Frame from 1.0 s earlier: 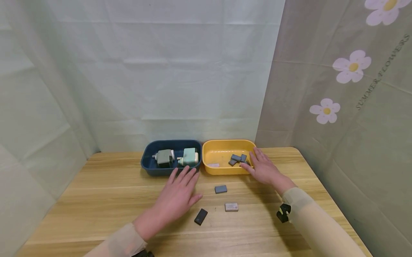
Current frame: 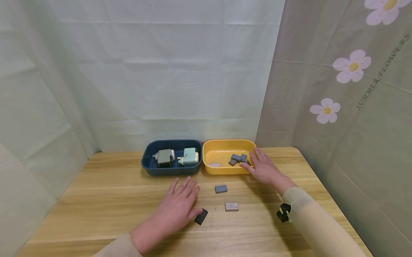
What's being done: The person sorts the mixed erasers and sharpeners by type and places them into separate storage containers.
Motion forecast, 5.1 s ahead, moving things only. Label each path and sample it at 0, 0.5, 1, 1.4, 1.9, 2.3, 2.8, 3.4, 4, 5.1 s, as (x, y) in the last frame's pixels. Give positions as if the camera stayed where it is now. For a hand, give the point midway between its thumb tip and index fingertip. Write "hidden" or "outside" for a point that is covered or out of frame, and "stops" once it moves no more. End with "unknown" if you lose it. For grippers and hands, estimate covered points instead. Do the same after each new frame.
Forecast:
black eraser: (202, 216) (202, 216) (202, 216) (202, 216) (201, 216) (201, 215) (201, 215) (201, 209) (202, 193) (205, 174)
left hand: (194, 200) (194, 206) (194, 214) (194, 217) (193, 219) (193, 219) (192, 219) (190, 209) (190, 196) (193, 175)

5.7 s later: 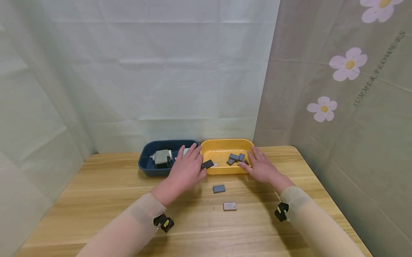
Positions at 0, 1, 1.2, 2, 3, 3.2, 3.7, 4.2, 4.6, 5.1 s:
black eraser: (207, 164) (213, 154) (214, 153) (214, 150) (215, 153) (214, 154) (212, 156) (209, 159) stops
left hand: (196, 165) (201, 154) (202, 153) (204, 150) (205, 150) (205, 152) (204, 150) (204, 152) (204, 157) (205, 162)

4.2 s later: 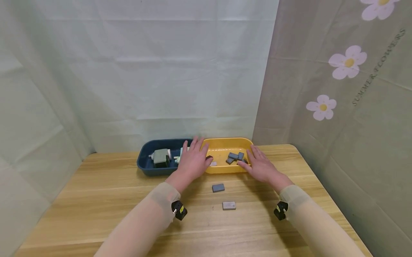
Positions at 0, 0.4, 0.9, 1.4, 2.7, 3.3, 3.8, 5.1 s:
left hand: (203, 151) (203, 156) (205, 161) (207, 168) (211, 188) (210, 191) (208, 191) (207, 187)

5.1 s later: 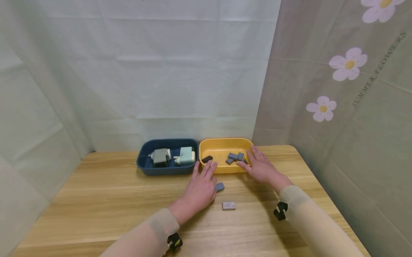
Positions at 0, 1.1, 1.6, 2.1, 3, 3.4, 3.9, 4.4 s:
blue-gray eraser: (220, 187) (217, 171) (216, 162) (215, 156) (217, 151) stops
left hand: (207, 187) (205, 172) (203, 165) (204, 159) (205, 153) (206, 152) stops

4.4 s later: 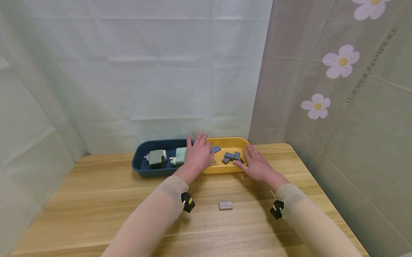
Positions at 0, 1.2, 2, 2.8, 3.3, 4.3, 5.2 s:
left hand: (205, 151) (206, 151) (206, 156) (206, 167) (208, 174) (215, 194) (219, 206)

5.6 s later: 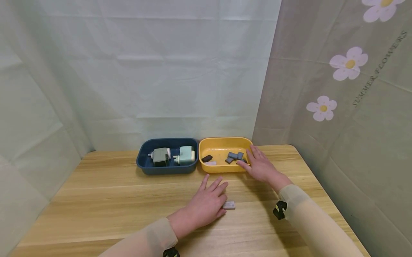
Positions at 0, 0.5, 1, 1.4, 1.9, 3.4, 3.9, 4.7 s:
pale pink eraser: (229, 205) (229, 205) (229, 205) (229, 205) (228, 201) (220, 170) (220, 162) (219, 154)
left hand: (219, 207) (217, 206) (217, 206) (218, 206) (217, 199) (207, 172) (207, 166) (206, 158)

